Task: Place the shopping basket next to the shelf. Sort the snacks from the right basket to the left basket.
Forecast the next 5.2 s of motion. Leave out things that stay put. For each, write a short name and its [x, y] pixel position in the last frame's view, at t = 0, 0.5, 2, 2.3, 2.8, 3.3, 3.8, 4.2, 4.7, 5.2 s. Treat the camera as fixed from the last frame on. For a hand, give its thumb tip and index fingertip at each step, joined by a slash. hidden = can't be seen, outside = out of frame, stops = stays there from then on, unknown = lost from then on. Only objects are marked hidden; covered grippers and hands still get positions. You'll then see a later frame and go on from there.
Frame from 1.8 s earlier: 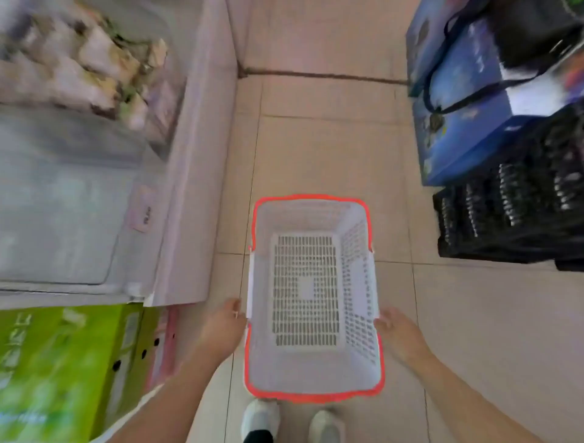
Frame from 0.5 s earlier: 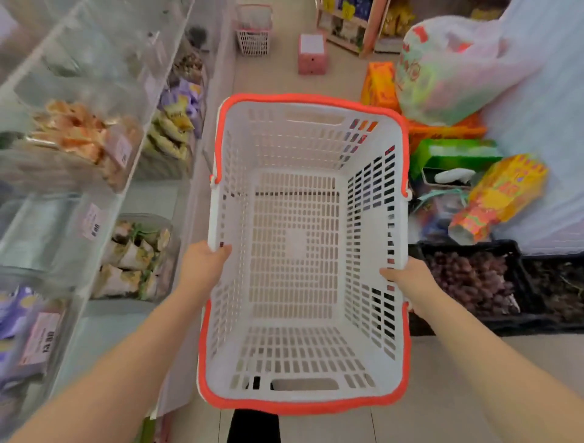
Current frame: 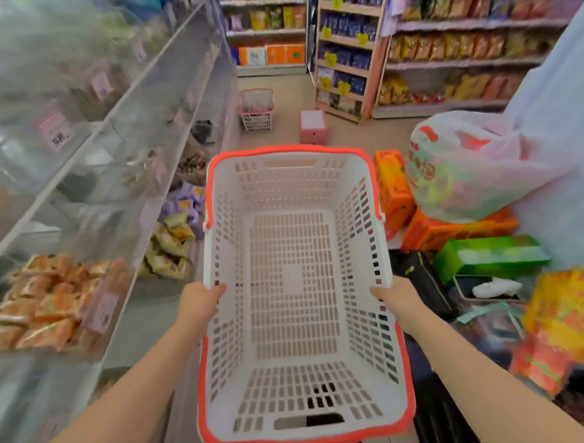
white shopping basket with orange handles: [299, 292] [302, 186] [285, 83] [272, 82] [270, 106] [261, 127] [259, 139] [254, 143] [256, 148] [256, 148]
left hand: [224, 283]/[221, 289] [256, 154]/[254, 158] [258, 52]/[258, 55] [242, 47]/[241, 50] [276, 66]/[275, 75] [276, 107]/[276, 107] [276, 127]/[275, 129] [277, 130]/[275, 134] [255, 75]/[254, 78] [254, 66]/[255, 69]
right hand: [370, 290]/[369, 281] [353, 156]/[351, 155] [303, 49]/[304, 52] [288, 48]/[289, 49] [280, 78]/[281, 79] [273, 109]/[273, 109] [275, 117]/[275, 119] [273, 119]/[277, 123] [265, 71]/[266, 75] [264, 62]/[266, 65]

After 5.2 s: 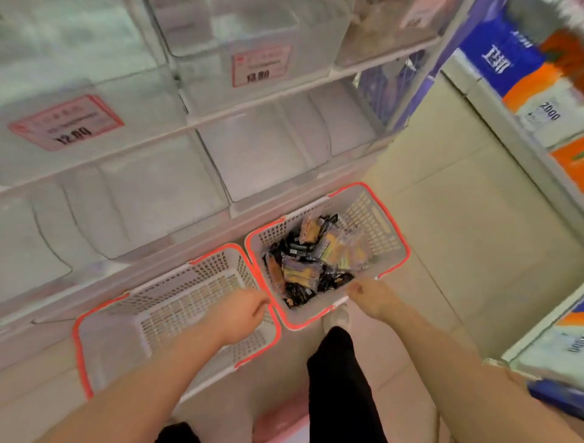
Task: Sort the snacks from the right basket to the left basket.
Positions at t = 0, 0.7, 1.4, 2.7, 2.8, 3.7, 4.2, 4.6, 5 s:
bunch of black snack packets: hidden hidden [305, 292] [277, 275] [254, 290] [252, 311] hidden hidden hidden
bunch of black snack packets: hidden [331, 277] [325, 274] [310, 269] [289, 277] hidden hidden hidden hidden
left hand: [264, 299]/[272, 296] [299, 282]/[303, 282] [302, 287]/[305, 282] [276, 267]/[274, 265] [252, 281]/[250, 280] [287, 279]/[287, 274] [288, 245]/[286, 231] [304, 242]/[297, 231] [299, 264]/[292, 250]
right hand: [353, 290]/[352, 294] [340, 275]/[340, 274] [322, 285]/[316, 270] [301, 269]/[301, 257] [280, 280]/[278, 266] [304, 260]/[299, 256] [318, 238]/[316, 236] [310, 236]/[308, 230] [312, 240]/[302, 227]

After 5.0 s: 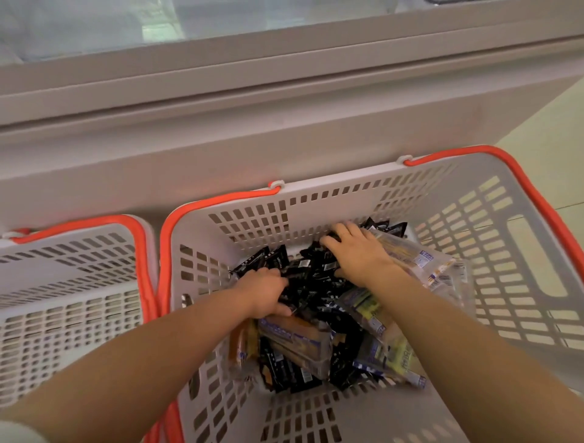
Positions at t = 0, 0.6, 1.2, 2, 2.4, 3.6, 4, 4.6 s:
bunch of black snack packets: [290, 288] [299, 285] [257, 283] [20, 435] hidden hidden hidden hidden
bunch of black snack packets: hidden [365, 270] [331, 264] [95, 390] hidden hidden hidden hidden
bunch of black snack packets: hidden hidden hidden hidden hidden [292, 272] [297, 272] [310, 265]
bunch of black snack packets: hidden hidden hidden hidden hidden [351, 246] [347, 256] [338, 259]
left hand: [292, 310]/[290, 273] [309, 304]/[308, 272] [277, 276]/[262, 257] [29, 417]/[21, 412] [71, 423]/[117, 387] [298, 287]/[283, 254] [302, 289]/[290, 251] [311, 280]/[304, 239]
right hand: [334, 265]/[321, 233] [358, 286]/[368, 262] [327, 294]/[326, 263] [66, 397]/[101, 347] [225, 310]/[234, 300] [356, 250]/[352, 226] [364, 257]/[354, 240] [341, 265]/[342, 242]

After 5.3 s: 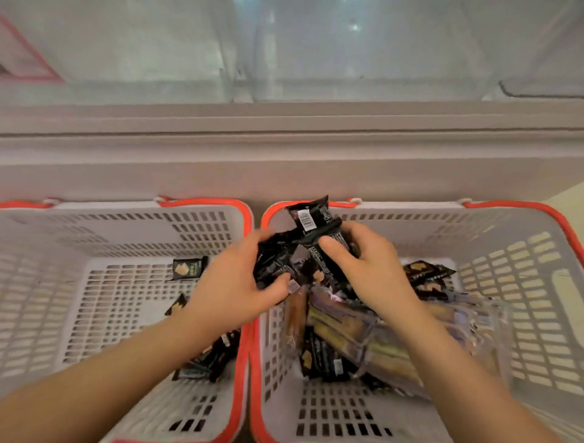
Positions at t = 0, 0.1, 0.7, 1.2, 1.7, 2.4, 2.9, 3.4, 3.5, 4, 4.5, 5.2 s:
bunch of black snack packets: [276, 262] [221, 278] [180, 352] hidden hidden hidden hidden hidden hidden hidden hidden hidden
bunch of black snack packets: [321, 237] [263, 246] hidden hidden hidden hidden hidden hidden hidden hidden hidden hidden
bunch of black snack packets: hidden hidden hidden hidden [357, 308] [354, 289] [361, 291] [370, 285] [386, 286] [254, 254] [174, 312] hidden
bunch of black snack packets: hidden hidden hidden hidden hidden hidden [317, 271] [318, 274] [323, 275] [211, 275] [157, 331] hidden
clear-wrapped yellow cake: [339, 324] [339, 324] [330, 320] [323, 316] [393, 269] [408, 277] stops
left hand: [291, 278]/[281, 230] [234, 288]/[222, 247] [188, 361]/[189, 316] [287, 347]/[301, 330] [279, 343]/[292, 329] [315, 300]/[320, 287] [312, 281]/[320, 268] [317, 288]/[319, 272] [328, 292]/[323, 272] [217, 285]/[201, 253] [160, 343]/[147, 315] [295, 324]/[297, 326]
right hand: [319, 236]/[317, 228] [254, 248]/[261, 241] [205, 297]/[199, 286] [324, 359]/[331, 302] [404, 298]/[424, 268] [350, 310]/[344, 287] [355, 316]/[358, 289] [372, 294]/[388, 275] [389, 286]/[406, 271] [249, 249]/[262, 239] [188, 284]/[192, 262] [326, 340]/[316, 318]

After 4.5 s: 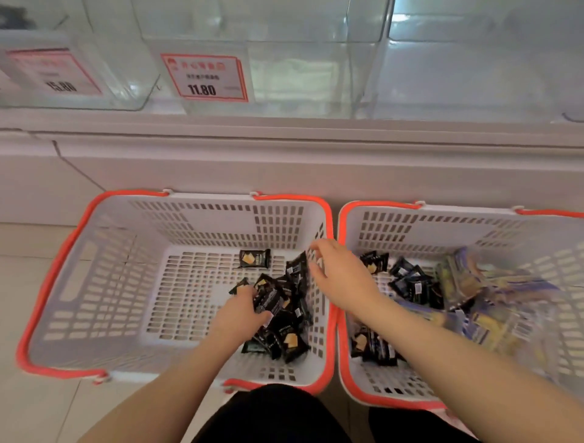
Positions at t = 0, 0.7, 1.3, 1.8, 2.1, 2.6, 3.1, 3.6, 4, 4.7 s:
bunch of black snack packets: [372, 347] [372, 347] [382, 355] [374, 352] [371, 352] [403, 259] [259, 261] hidden hidden hidden
bunch of black snack packets: hidden hidden [422, 341] [414, 351] [422, 356] [447, 275] [305, 272] hidden hidden hidden
bunch of black snack packets: [374, 262] [374, 262] [374, 262] [374, 262] [374, 262] [374, 262] [374, 262] [374, 262] [381, 264] [375, 277]
bunch of black snack packets: [411, 281] [411, 281] [411, 281] [411, 281] [411, 281] [411, 281] [411, 281] [409, 283] [408, 284] [390, 316]
left hand: [270, 308]/[255, 287] [373, 308]/[372, 312] [387, 342]/[401, 335] [377, 342]/[398, 335] [375, 335]/[386, 334] [419, 268]/[400, 252] [269, 256]/[258, 265] [365, 272]/[366, 269] [378, 266]/[381, 260] [381, 277]/[377, 264]
right hand: [309, 257]/[308, 242] [396, 329]/[383, 310] [421, 343]/[427, 322] [412, 366]/[417, 337] [417, 349]/[420, 334] [445, 271]/[445, 272] [310, 295]/[308, 278] [385, 274]/[385, 273] [429, 293]/[419, 273] [409, 317]/[399, 293]

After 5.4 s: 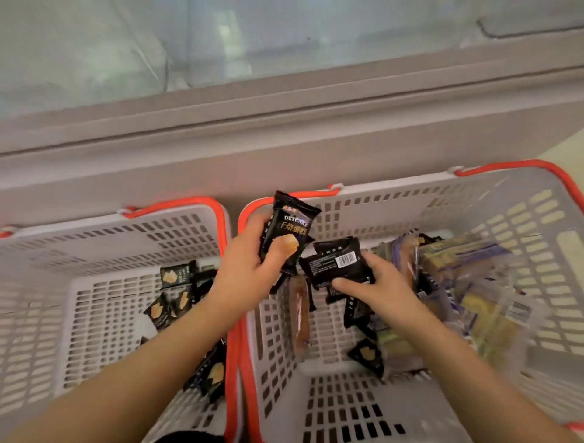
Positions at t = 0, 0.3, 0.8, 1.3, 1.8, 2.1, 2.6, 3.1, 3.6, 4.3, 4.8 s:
bunch of black snack packets: [287, 233] [149, 259] [167, 328] hidden hidden hidden hidden hidden hidden hidden hidden
bunch of black snack packets: [338, 267] [237, 258] [165, 306] hidden hidden hidden hidden hidden hidden hidden hidden
black snack packet: hidden hidden hidden hidden [297, 300] [297, 277] [329, 301] [326, 298] [330, 281] [331, 293] [324, 344]
black snack packet: [367, 356] [367, 356] [367, 356] [367, 356] [367, 356] [367, 356] [358, 354] [356, 321] [340, 303] hidden hidden
clear-wrapped orange cake: [300, 315] [300, 315] [300, 315] [287, 323] [371, 262] [385, 261] [385, 261] [385, 261] [385, 261] [385, 261] [350, 259]
clear-wrapped yellow cake: [401, 258] [401, 258] [401, 258] [401, 258] [401, 258] [401, 258] [401, 258] [401, 258] [401, 258] [404, 266] [366, 260]
left hand: [293, 236]/[293, 219] [132, 273]/[130, 256] [144, 352]/[134, 317] [242, 304]/[258, 284] [300, 271]/[299, 273] [307, 301]/[321, 294] [323, 299]/[327, 288] [331, 284]/[329, 288] [341, 289]/[331, 272] [342, 311]/[327, 281] [320, 354]/[320, 319]
right hand: [331, 279]/[335, 262] [217, 276]/[225, 252] [174, 279]/[188, 257] [282, 311]/[311, 295] [362, 265]/[377, 250] [371, 286]/[369, 281] [361, 352]/[352, 336] [347, 322]/[353, 314] [358, 307]/[343, 285] [396, 277]/[416, 257] [376, 286]/[366, 249]

